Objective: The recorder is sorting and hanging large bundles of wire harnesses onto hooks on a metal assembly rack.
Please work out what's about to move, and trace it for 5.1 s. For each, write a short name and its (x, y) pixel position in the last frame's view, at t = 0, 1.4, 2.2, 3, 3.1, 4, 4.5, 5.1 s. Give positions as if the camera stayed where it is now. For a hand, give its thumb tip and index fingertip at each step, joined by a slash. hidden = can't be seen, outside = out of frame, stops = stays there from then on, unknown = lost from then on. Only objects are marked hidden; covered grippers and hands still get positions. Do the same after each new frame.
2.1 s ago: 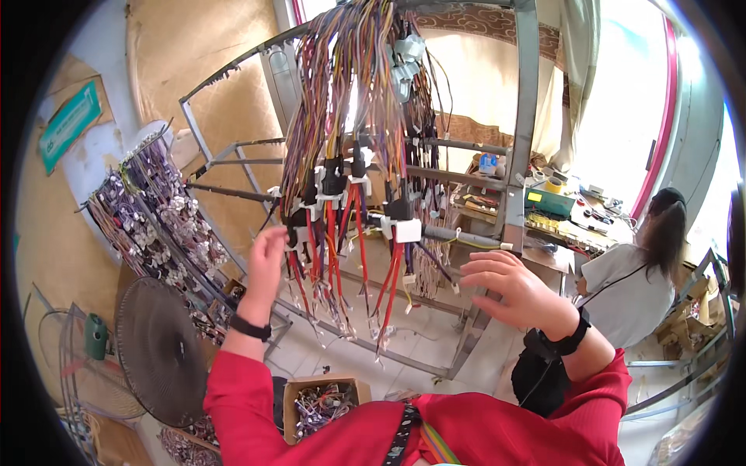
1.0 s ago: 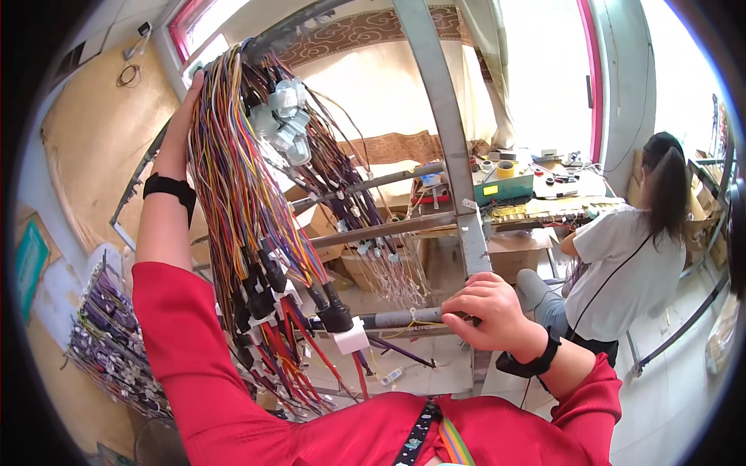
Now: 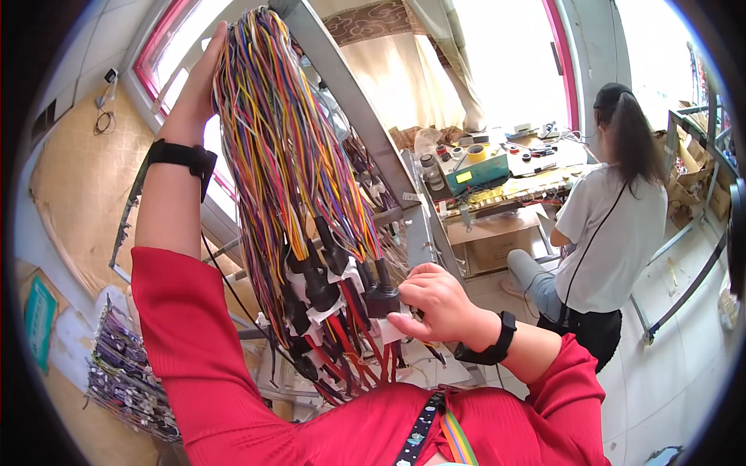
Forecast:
loaded gray metal rack: (338, 233) (357, 229) (336, 240) (417, 269) stops
large bundle of multicolored wire harnesses: (303, 221) (301, 215) (312, 234) (348, 285) (345, 285) (370, 290) stops
left hand: (220, 26)/(253, 36) (240, 142)/(274, 134) (233, 274)/(263, 265) (308, 355)/(300, 316) (310, 354)/(300, 314) (296, 360)/(273, 331) (509, 453)/(516, 432) (632, 454)/(638, 455)
right hand: (387, 319)/(414, 309) (392, 311)/(410, 304) (389, 298)/(413, 298) (443, 274)/(426, 264) (441, 286)/(427, 269) (510, 418)/(511, 412) outside outside

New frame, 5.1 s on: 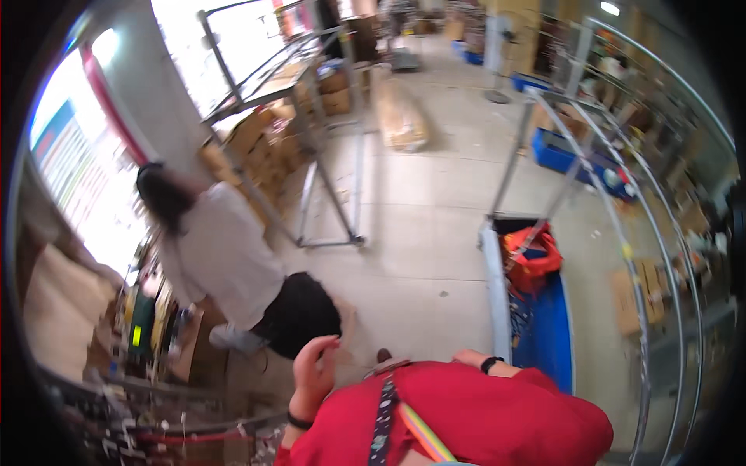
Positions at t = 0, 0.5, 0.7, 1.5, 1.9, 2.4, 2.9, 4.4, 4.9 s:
left hand: (329, 348)/(334, 342) (320, 293)/(324, 284) (326, 290)/(330, 281) (396, 224)/(396, 218) (391, 189)/(392, 183) (357, 153)/(359, 148) (334, 144)/(334, 142) stops
right hand: (451, 358)/(450, 362) (420, 307)/(426, 309) (404, 294)/(410, 294) (426, 251)/(429, 253) (417, 211)/(421, 215) (369, 159)/(370, 164) (319, 101)/(316, 100) (282, 72)/(283, 79) (283, 72)/(287, 77)

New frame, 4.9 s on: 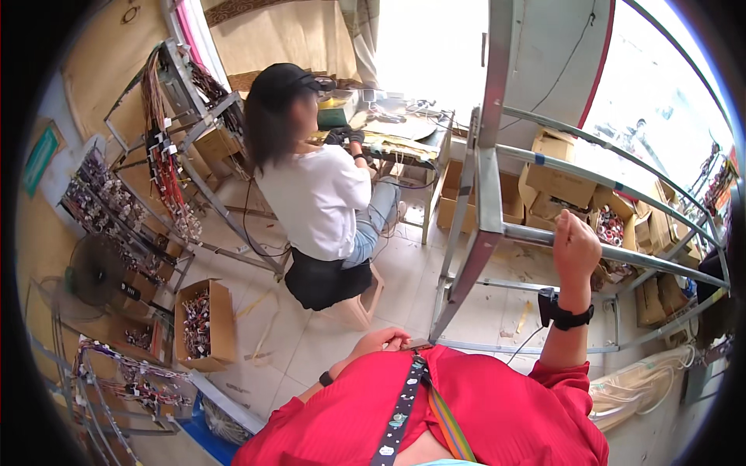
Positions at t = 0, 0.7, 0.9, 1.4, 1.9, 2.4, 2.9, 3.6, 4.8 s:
single multicolored wire harness: hidden hidden hidden hidden hidden hidden hidden (375, 179) (627, 329)
left hand: (400, 340)/(407, 339) (448, 315)/(449, 292) (462, 301)/(454, 272) (465, 288)/(465, 276) (464, 280)/(463, 274) (458, 285)/(460, 270) (411, 312)/(421, 306) (397, 277)/(373, 259) (559, 368)/(592, 318)
right hand: (564, 214)/(563, 226) (612, 227)/(609, 248) (615, 228)/(610, 250) (615, 230)/(608, 252) (614, 230)/(608, 252) (618, 233)/(610, 253) (619, 234)/(610, 252) (606, 247)/(601, 244) (647, 377)/(661, 347)

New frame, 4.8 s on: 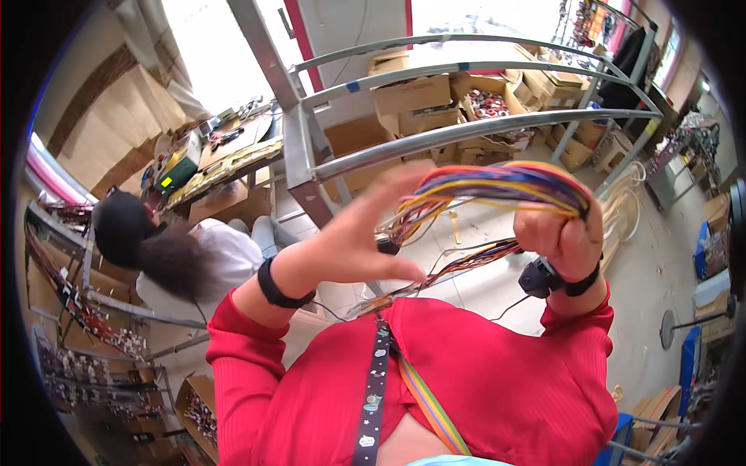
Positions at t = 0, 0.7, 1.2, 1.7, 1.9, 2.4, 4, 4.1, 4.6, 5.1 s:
single multicolored wire harness: (513, 184) (721, 248) (538, 130) (467, 130) (467, 130) (475, 132) (457, 122) stops

